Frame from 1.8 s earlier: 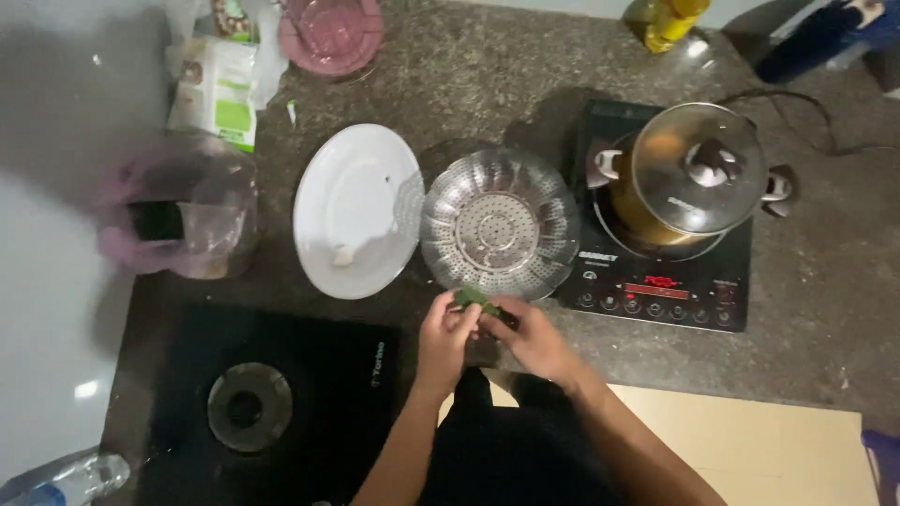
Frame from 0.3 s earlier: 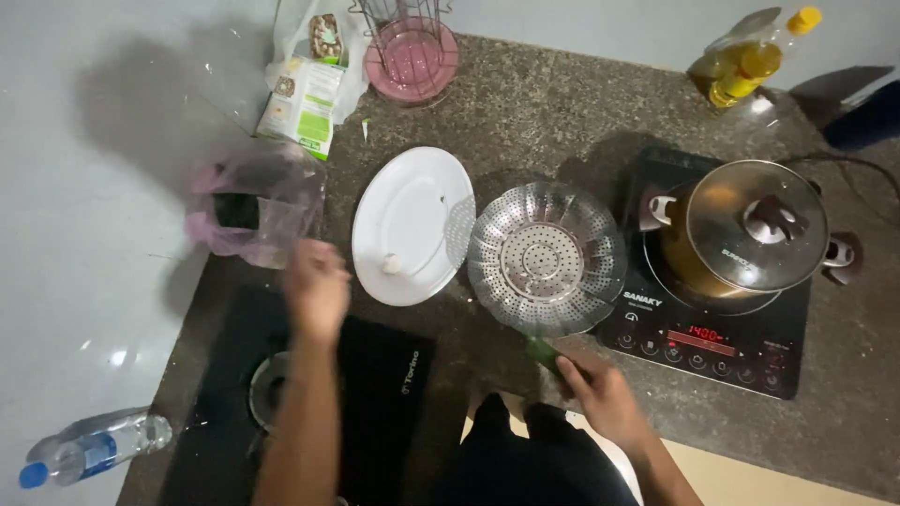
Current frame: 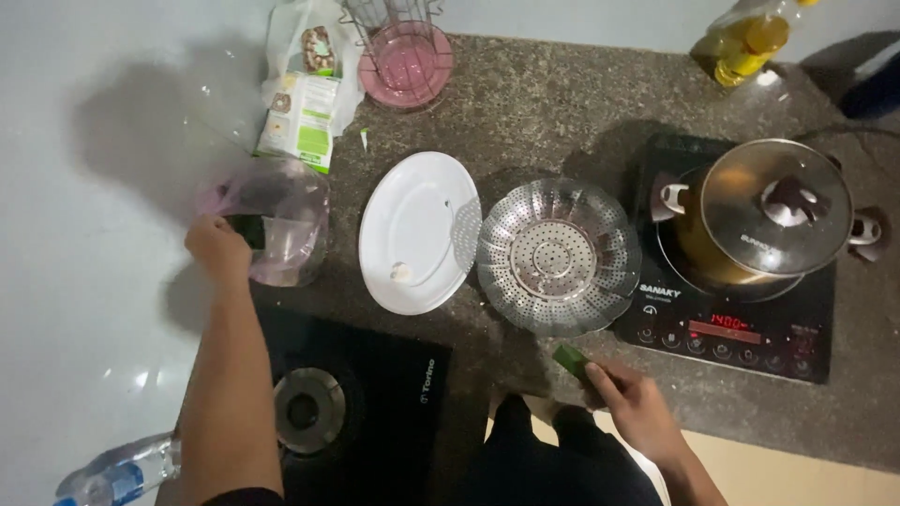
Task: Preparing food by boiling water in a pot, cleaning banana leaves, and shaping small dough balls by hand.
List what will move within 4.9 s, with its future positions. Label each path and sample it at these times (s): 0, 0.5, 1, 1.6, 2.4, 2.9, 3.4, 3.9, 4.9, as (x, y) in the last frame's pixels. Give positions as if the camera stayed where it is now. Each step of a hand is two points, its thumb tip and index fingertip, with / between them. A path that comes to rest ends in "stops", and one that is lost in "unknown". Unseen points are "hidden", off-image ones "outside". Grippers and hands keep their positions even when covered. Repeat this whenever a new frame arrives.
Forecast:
rectangular banana leaf piece: (572, 363) (547, 364) (517, 348) (542, 313) (544, 312) (527, 316) (528, 300) (527, 318) (526, 333)
oblong white dough piece: hidden hidden hidden hidden hidden hidden (560, 289) (567, 298) (573, 311)
left hand: (217, 230)/(228, 227) (451, 307)/(456, 284) (488, 345)/(491, 344) (520, 308)/(524, 311) (523, 311)/(528, 310) (496, 308)/(505, 307) (469, 309)/(482, 312) (536, 319)/(534, 289) (538, 334)/(548, 345)
right hand: (587, 368)/(574, 376) (563, 357)/(559, 378) (536, 313)/(544, 334) (542, 298)/(551, 294) (546, 314)/(542, 293) (546, 313)/(542, 310) (585, 300)/(581, 301) (590, 308)/(580, 309) (562, 335)/(565, 323)

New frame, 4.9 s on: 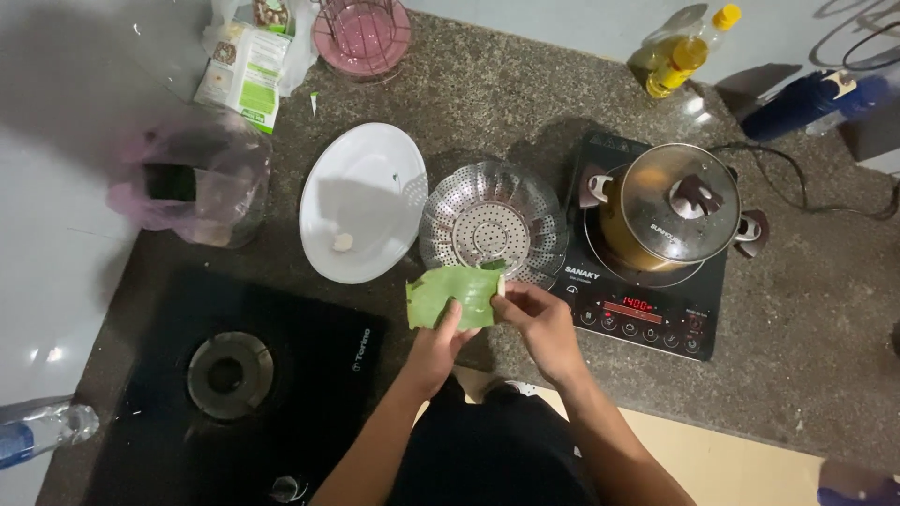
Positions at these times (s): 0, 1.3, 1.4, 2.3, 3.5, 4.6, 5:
rectangular banana leaf piece: (453, 297) (315, 352) (337, 330) (445, 268) (484, 249) (472, 252) (465, 262)
small dark banana leaf scrap: (492, 264) (492, 264) (492, 264) (511, 254) (511, 303) (479, 245) hidden
oblong white dough piece: (501, 285) (161, 181) stops
left hand: (464, 299)/(474, 314) (314, 387)/(333, 362) (324, 335)/(326, 322) (437, 269)/(435, 273) (515, 315)/(510, 287) (414, 287)/(414, 277) (422, 304)/(426, 297)
right hand: (485, 300)/(490, 291) (315, 234)/(307, 245) (379, 266)/(372, 285) (512, 263)/(515, 255) (523, 313)/(527, 300) (499, 257)/(506, 245) (494, 253)/(490, 253)

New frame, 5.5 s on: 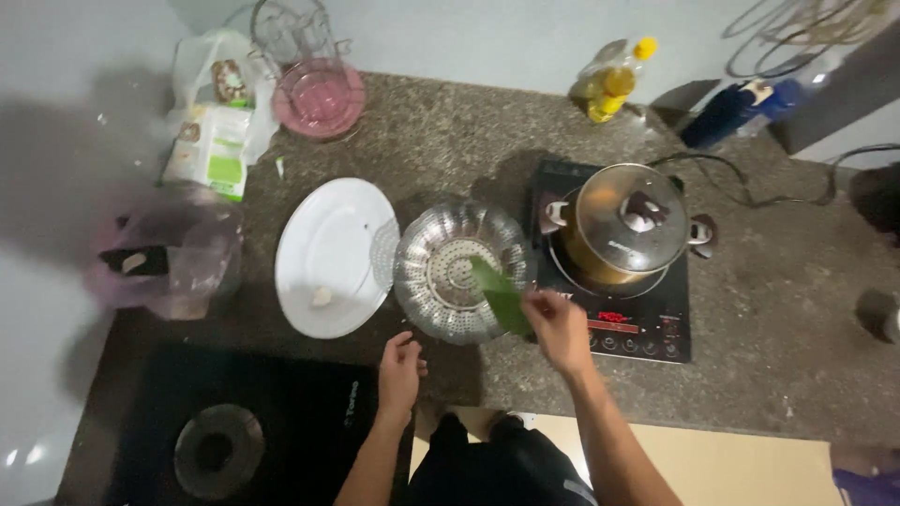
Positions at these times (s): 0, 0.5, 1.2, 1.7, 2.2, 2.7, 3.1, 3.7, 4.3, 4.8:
rectangular banana leaf piece: (501, 295) (503, 304) (494, 300) (500, 300) (501, 300) (499, 278) (486, 274) (509, 351) (494, 354) (517, 380)
folding metal steamer basket: (461, 270) (460, 272) (447, 286) (446, 288) (445, 287) (447, 286) (441, 290) stops
left hand: (413, 342)/(413, 332) (414, 323)/(394, 307) (389, 324)/(375, 311) (439, 302)/(438, 296) (439, 296)/(438, 298) (376, 308)/(370, 314) (384, 316)/(382, 320) (343, 295)/(348, 295) (432, 341)/(437, 333) (502, 378)/(506, 401)
right hand: (525, 304)/(523, 299) (526, 317)/(528, 312) (515, 304)/(519, 302) (525, 305)/(528, 303) (522, 306)/(526, 304) (518, 288)/(521, 285) (507, 289)/(508, 285) (534, 364)/(534, 365) (521, 365)/(520, 368) (551, 384)/(544, 384)

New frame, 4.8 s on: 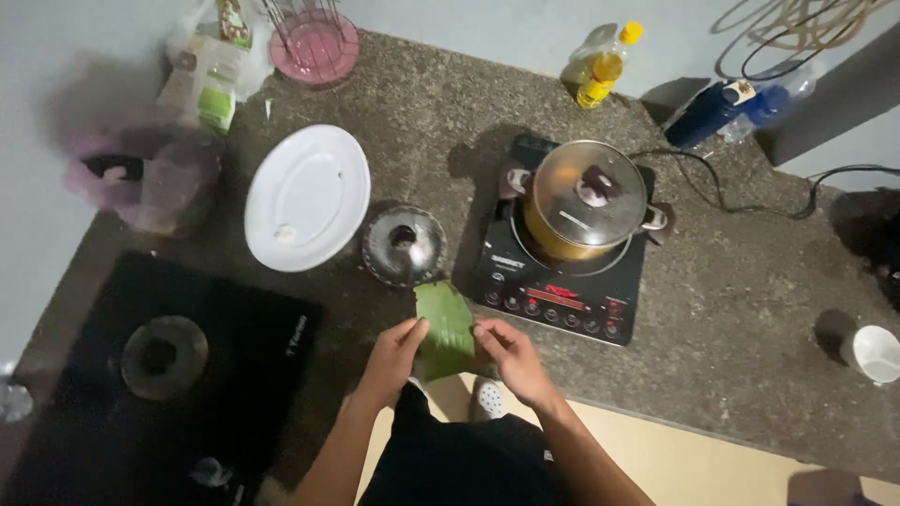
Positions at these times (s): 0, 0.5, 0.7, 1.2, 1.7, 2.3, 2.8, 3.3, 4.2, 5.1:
rectangular banana leaf piece: (444, 329) (509, 395) (492, 394) (358, 503) outside outside outside outside outside outside
left hand: (427, 322)/(429, 347) (491, 385)/(482, 386) (464, 395)/(457, 395) outside/(345, 499) outside outside outside outside outside outside
right hand: (473, 333)/(466, 334) (533, 410)/(516, 396) (529, 441)/(510, 424) outside outside outside outside outside outside outside

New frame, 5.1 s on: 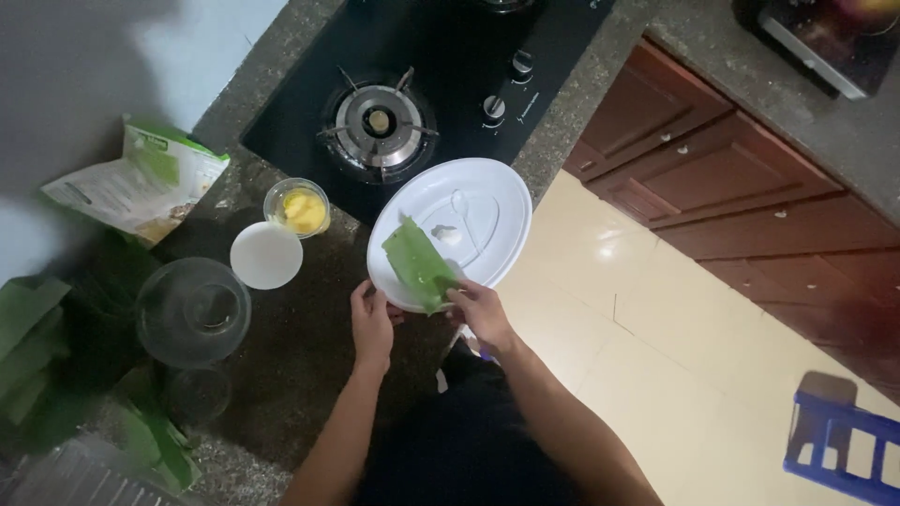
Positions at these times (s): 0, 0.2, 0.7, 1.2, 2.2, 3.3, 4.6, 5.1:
rectangular banana leaf piece: (419, 263) (420, 265) (289, 373) (134, 440) (162, 413) stops
small white dough lump: (447, 235) (447, 236) (447, 236) (447, 236) hidden hidden hidden (474, 215)
clear plastic spoon: (463, 215) (463, 216) (463, 216) (463, 216) (469, 210) (479, 183) stops
left hand: (378, 291)/(367, 286) (369, 291)/(367, 287) (261, 394)/(262, 378) (111, 461)/(118, 461) (460, 242)/(453, 235) (462, 203)/(468, 209) (487, 205)/(497, 216) (464, 205)/(484, 212)
right hand: (446, 290)/(443, 285) (448, 295)/(446, 289) (437, 345)/(430, 327) (503, 339)/(496, 336) (478, 235)/(479, 233) (481, 217)/(475, 195) (482, 226)/(481, 217) (488, 221)/(484, 199)

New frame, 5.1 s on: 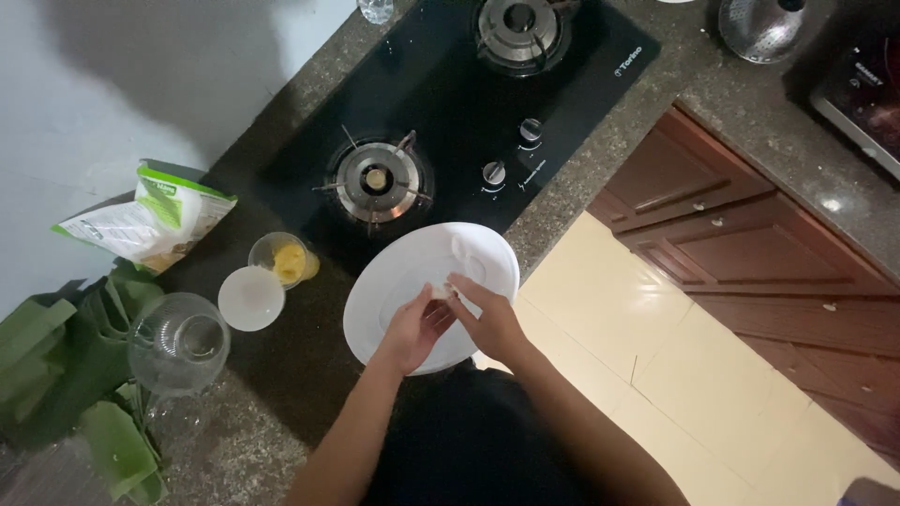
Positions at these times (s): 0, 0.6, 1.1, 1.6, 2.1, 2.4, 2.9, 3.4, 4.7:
left hand: (429, 283)/(449, 291) (440, 287)/(450, 295) (445, 288)/(448, 286) (442, 284)/(453, 280) (445, 296)/(456, 274) (450, 299)/(456, 276) (447, 293)/(451, 280) (446, 293)/(451, 277) (456, 305)/(457, 285)
right hand: (451, 301)/(453, 277) (453, 311)/(451, 287) (445, 314)/(451, 285) (454, 303)/(462, 284) (453, 299)/(450, 292) (453, 301)/(448, 293) (456, 295)/(436, 299) (454, 286)/(437, 300) (463, 282)/(447, 300)

